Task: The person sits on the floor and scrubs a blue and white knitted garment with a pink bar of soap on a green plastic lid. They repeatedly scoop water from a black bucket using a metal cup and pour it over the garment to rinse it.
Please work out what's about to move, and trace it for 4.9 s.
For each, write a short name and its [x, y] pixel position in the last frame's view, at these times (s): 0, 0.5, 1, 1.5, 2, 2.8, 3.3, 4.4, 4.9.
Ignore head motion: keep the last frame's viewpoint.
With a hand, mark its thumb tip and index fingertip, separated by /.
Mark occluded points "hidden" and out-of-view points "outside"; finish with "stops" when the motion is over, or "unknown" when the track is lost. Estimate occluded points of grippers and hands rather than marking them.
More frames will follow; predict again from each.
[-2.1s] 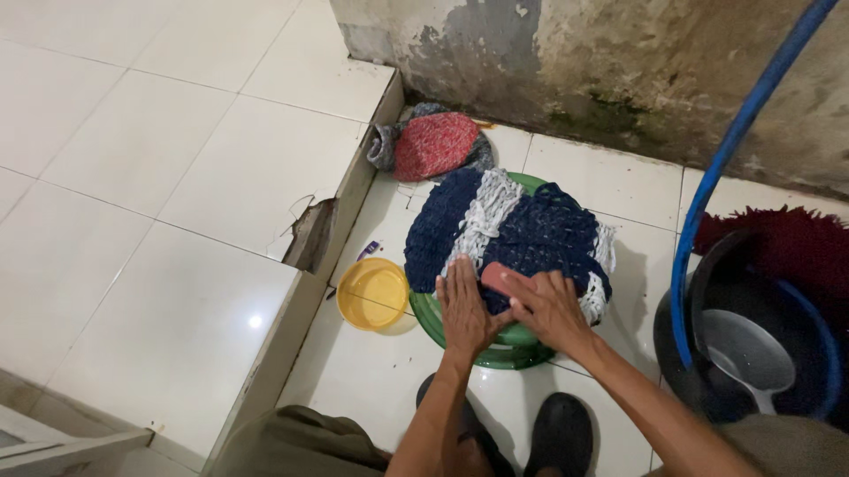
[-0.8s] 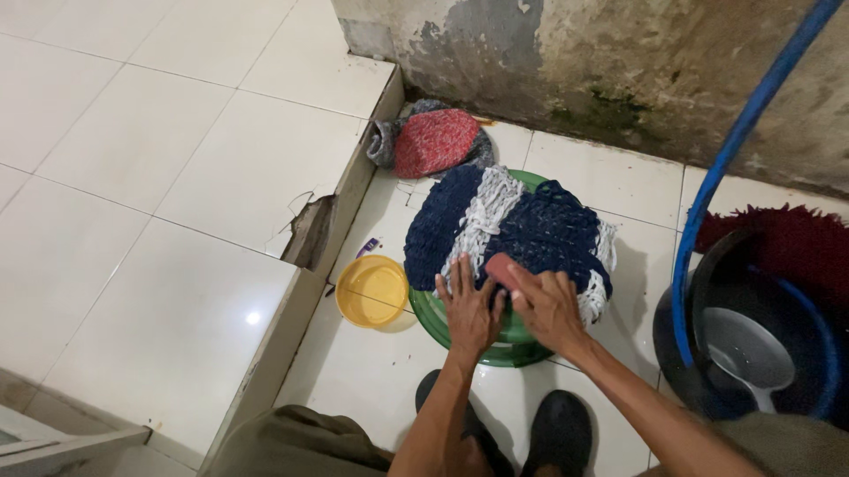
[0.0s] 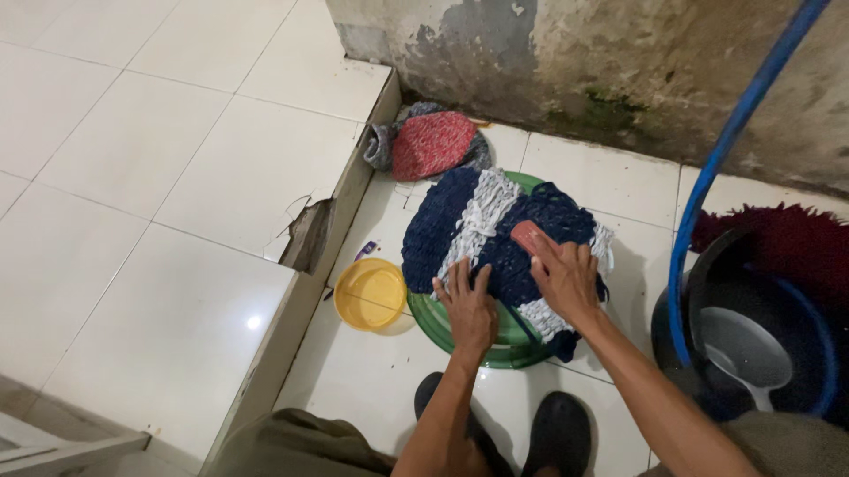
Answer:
pink bar of soap: [532, 240] [531, 238] [542, 220] [548, 205] [552, 193] [523, 244] [527, 243] [522, 263] [534, 243]
left hand: [486, 299]/[485, 268] [521, 281]/[497, 271] [518, 284]/[514, 250] [519, 278]/[511, 258] [518, 268]/[508, 266] [518, 273]/[499, 247] [531, 286]/[500, 244] [531, 309]/[471, 264] [523, 301]/[480, 260]
right hand: [535, 263]/[534, 235] [533, 260]/[534, 233] [542, 242]/[547, 215] [549, 225]/[552, 198] [553, 215]/[557, 189] [530, 266]/[527, 238] [534, 262]/[533, 233] [531, 287]/[526, 258] [538, 269]/[540, 240]

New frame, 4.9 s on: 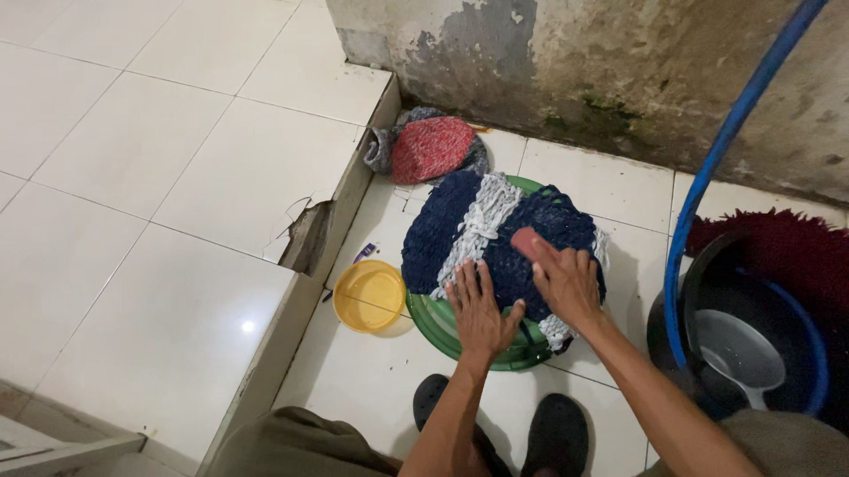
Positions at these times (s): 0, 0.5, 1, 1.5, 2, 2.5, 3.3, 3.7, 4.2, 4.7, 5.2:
pink bar of soap: [532, 245] [555, 209] [552, 196] [511, 188] [497, 255] [512, 203] [493, 226] [491, 221] [482, 238] [471, 256] [470, 271]
left hand: [521, 302]/[478, 262] [512, 283]/[489, 273] [492, 271]/[484, 267] [451, 257]/[442, 257] [503, 292]/[469, 257] [506, 293]/[462, 259] [501, 295]/[464, 259] [499, 296]/[464, 260] [486, 289]/[458, 264] [479, 286]/[450, 267] [483, 289]/[444, 265]
right hand: [536, 271]/[537, 242] [557, 228]/[577, 205] [557, 211]/[570, 194] [511, 202]/[525, 180] [494, 279]/[509, 242] [503, 224]/[525, 190] [498, 247]/[507, 211] [494, 240]/[506, 206] [487, 254]/[498, 220] [480, 274]/[488, 239] [480, 292]/[480, 255]

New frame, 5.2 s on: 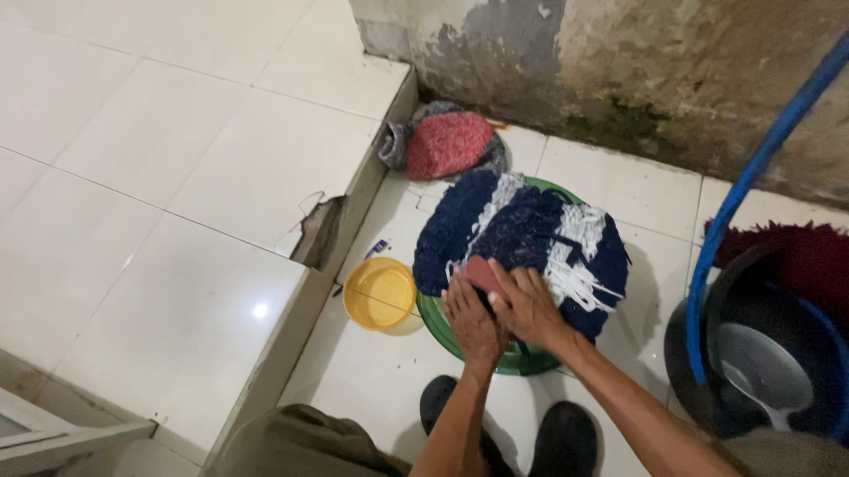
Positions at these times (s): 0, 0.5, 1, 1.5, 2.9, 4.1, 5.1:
pink bar of soap: [484, 276] [482, 268] [488, 258] [493, 241] [506, 250] [498, 270] [526, 230]
left hand: [497, 295]/[458, 270] [495, 291]/[463, 270] [496, 292]/[466, 268] [496, 293]/[468, 267] [495, 295]/[469, 267] [500, 294]/[474, 264] [506, 296]/[494, 291]
right hand: [494, 298]/[496, 260] [491, 290]/[495, 252] [496, 281]/[500, 243] [500, 260]/[505, 224] [508, 275]/[512, 241] [509, 291]/[505, 258] [530, 255]/[531, 222]

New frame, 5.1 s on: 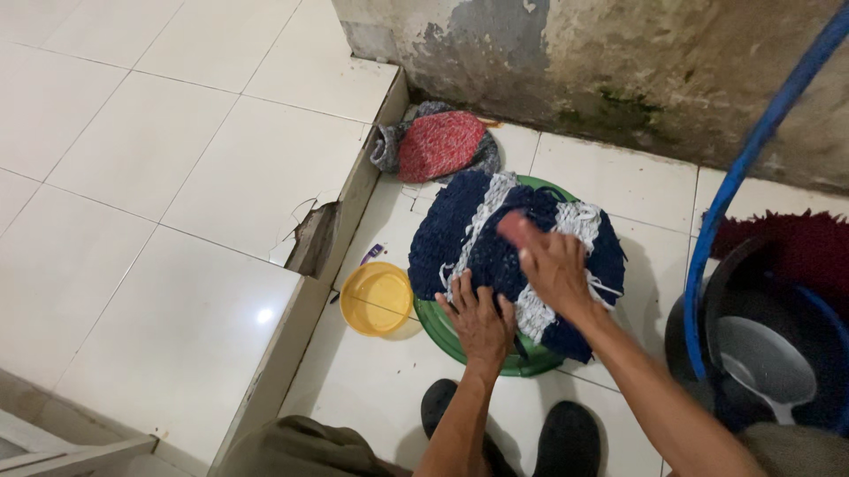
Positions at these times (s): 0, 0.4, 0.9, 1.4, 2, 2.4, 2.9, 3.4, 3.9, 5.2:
pink bar of soap: [519, 231] [529, 210] [544, 191] [544, 189] [527, 215] [501, 243] [505, 253] [533, 240] [524, 237] [491, 275]
left hand: [501, 297]/[489, 293] [502, 294]/[491, 294] [501, 295]/[490, 292] [500, 292]/[489, 291] [500, 296]/[473, 270] [497, 302]/[468, 268] [491, 299]/[469, 269] [503, 293]/[471, 270] [481, 283]/[466, 277] [507, 298]/[461, 270]
right hand: [524, 255]/[524, 222] [530, 235]/[531, 200] [543, 212]/[551, 181] [542, 213]/[550, 181] [526, 239]/[534, 204] [508, 271]/[505, 237] [510, 281]/[507, 245] [531, 268]/[536, 235] [523, 260]/[530, 229] [504, 299]/[497, 261]

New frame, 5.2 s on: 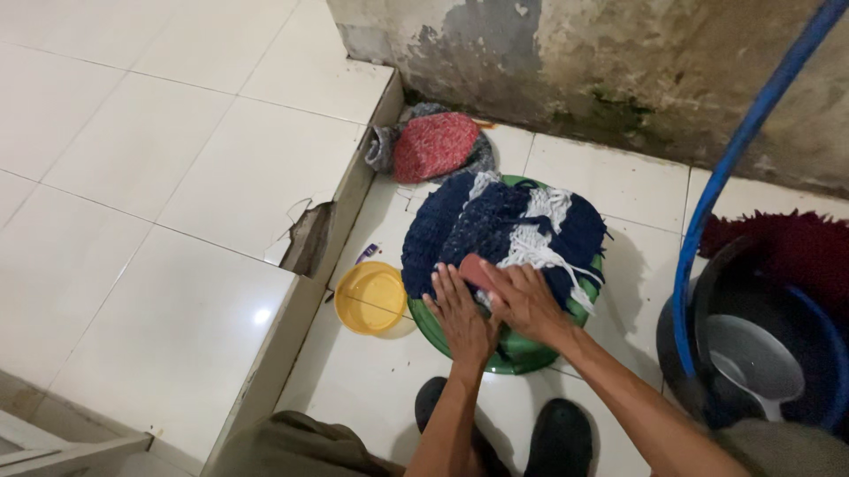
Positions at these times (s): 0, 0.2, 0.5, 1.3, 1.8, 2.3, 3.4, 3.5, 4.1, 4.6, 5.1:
pink bar of soap: [480, 273] [485, 256] [482, 275] [492, 253] [501, 242] [505, 231] [510, 200] [515, 200] [531, 193] [519, 210] [508, 231]
left hand: [496, 296]/[450, 268] [502, 302]/[453, 269] [496, 301]/[452, 270] [497, 301]/[469, 270] [492, 294]/[475, 287] [492, 291]/[479, 270] [496, 291]/[483, 263] [496, 291]/[482, 262] [494, 288]/[482, 265] [492, 284]/[484, 256] [496, 283]/[473, 254]
right hand: [493, 297]/[486, 259] [494, 279]/[492, 244] [494, 299]/[487, 262] [497, 277]/[495, 241] [503, 266]/[502, 233] [510, 253]/[507, 220] [521, 219]/[517, 188] [522, 223]/[518, 193] [532, 219]/[535, 187] [518, 239]/[518, 206] [512, 259]/[508, 228]

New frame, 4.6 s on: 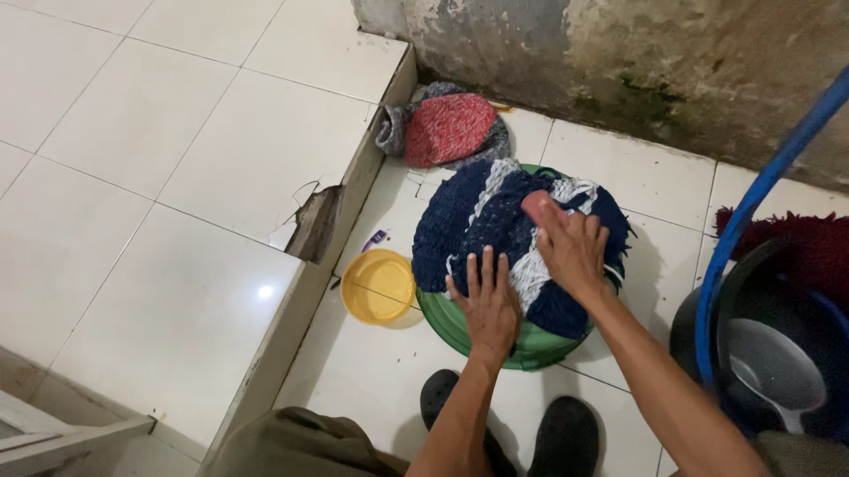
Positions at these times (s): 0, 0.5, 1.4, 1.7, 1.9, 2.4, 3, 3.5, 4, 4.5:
pink bar of soap: [541, 209] [530, 232] [518, 265] [513, 283] [523, 263] [529, 257] [545, 229] [555, 216] [554, 211] [571, 189]
left hand: [509, 286]/[502, 256] [514, 286]/[491, 255] [510, 303]/[481, 258] [516, 301]/[485, 260] [508, 299]/[484, 260] [510, 291]/[500, 286] [508, 287]/[499, 285] [528, 273]/[531, 234] [547, 261]/[534, 255] [542, 257]/[536, 232]
right hand: [539, 239]/[541, 205] [532, 261]/[530, 228] [526, 292]/[519, 258] [526, 302]/[517, 270] [532, 288]/[525, 255] [537, 285]/[531, 252] [546, 257]/[544, 224] [557, 244]/[554, 213] [560, 237]/[554, 206] [573, 215]/[572, 182]

